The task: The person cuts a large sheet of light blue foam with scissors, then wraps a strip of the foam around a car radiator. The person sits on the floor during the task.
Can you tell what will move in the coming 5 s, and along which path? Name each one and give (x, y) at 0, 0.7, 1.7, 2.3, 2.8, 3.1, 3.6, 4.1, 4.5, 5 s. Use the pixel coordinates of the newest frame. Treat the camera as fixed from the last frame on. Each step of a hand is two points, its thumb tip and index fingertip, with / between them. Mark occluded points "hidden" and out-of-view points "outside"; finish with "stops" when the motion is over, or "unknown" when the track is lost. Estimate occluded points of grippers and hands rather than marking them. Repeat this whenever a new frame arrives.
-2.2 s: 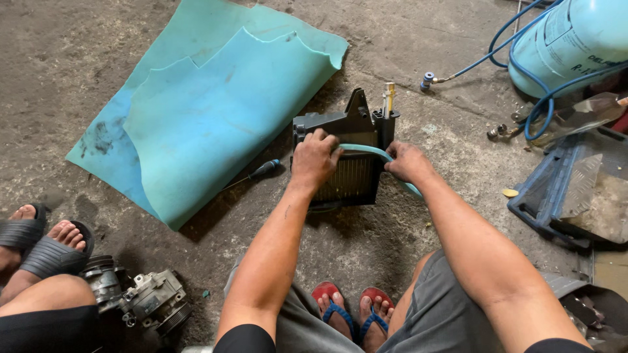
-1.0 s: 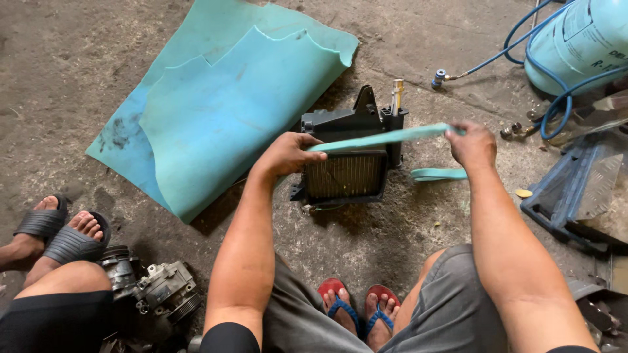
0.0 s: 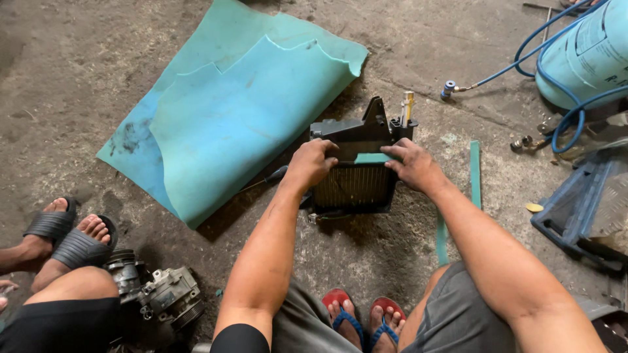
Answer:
light blue foam strip: (373, 158) (419, 218) (407, 215) (410, 224) (409, 240) (408, 242) stops
left hand: (336, 162)/(336, 148) (346, 166)/(340, 160) (348, 162)/(346, 158) (349, 163)/(347, 158) (351, 161)/(350, 156) (353, 162)/(350, 157) (353, 161)/(350, 157) (349, 164)/(348, 158) (360, 147)/(347, 161) (357, 142)/(346, 162)
right hand: (386, 163)/(383, 147) (370, 162)/(369, 156) (396, 168)/(402, 164) (398, 181)/(408, 177) (399, 193)/(402, 193) (395, 203)/(397, 196) (395, 206)/(393, 199) (395, 209)/(396, 204) stops

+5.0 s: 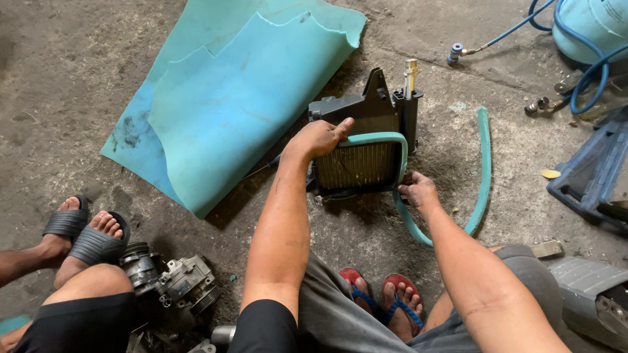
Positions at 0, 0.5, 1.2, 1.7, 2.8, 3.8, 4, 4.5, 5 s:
light blue foam strip: (410, 224) (410, 224) (407, 228) (409, 230) (387, 227) (363, 246) (361, 246) (357, 245) (352, 234)
left hand: (352, 120)/(343, 143) (354, 123)/(345, 143) (346, 136)/(346, 135) (344, 144)/(349, 139) (335, 145)/(342, 144) (331, 161)/(329, 147) (334, 154)/(328, 146) (331, 161)/(318, 140) (332, 158)/(316, 153)
right hand: (399, 187)/(400, 182) (400, 187)/(399, 180) (396, 188)/(396, 182) (397, 189)/(396, 182) (362, 172)/(366, 130) (341, 163)/(343, 157) (334, 160)/(337, 154) (340, 148)/(341, 147) (339, 149)/(342, 146)

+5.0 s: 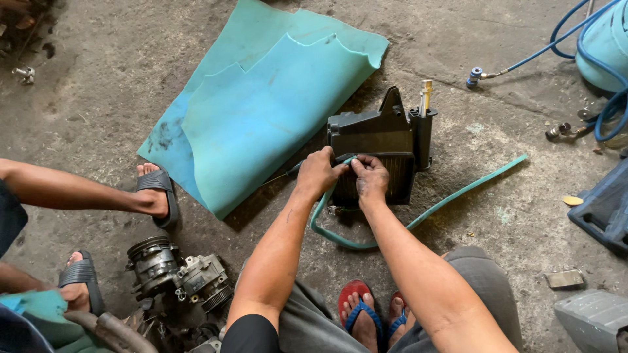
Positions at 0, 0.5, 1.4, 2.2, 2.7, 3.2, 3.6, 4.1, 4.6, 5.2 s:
light blue foam strip: (361, 245) (362, 246) (372, 266) (376, 264) (422, 227) (422, 228) (424, 228) (429, 226) (470, 205) (475, 209)
left hand: (346, 169)/(331, 163) (337, 185)/(326, 181) (338, 165)/(341, 154) (337, 156)/(337, 152) (333, 156)/(336, 152) stops
right hand: (354, 161)/(357, 158) (351, 158)/(354, 156) (353, 159)/(352, 157) (345, 192)/(356, 176) (353, 197)/(350, 187) (345, 208)/(331, 196) (343, 206)/(334, 198) (355, 209)/(351, 196) (362, 200)/(367, 205) (375, 205)/(357, 196)

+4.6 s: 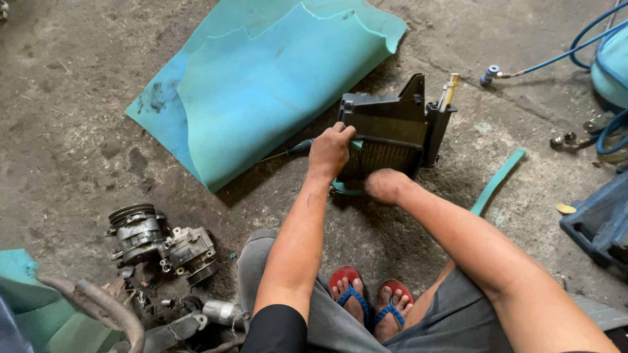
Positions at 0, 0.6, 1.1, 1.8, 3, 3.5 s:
light blue foam strip: (481, 203) (486, 208) (424, 237) (438, 234) (432, 238) (446, 232)
right hand: (369, 188)/(373, 193) (382, 193)/(365, 183) (377, 200)/(365, 187) (397, 195)/(377, 186) (414, 207)/(399, 189) (424, 200)/(397, 188)

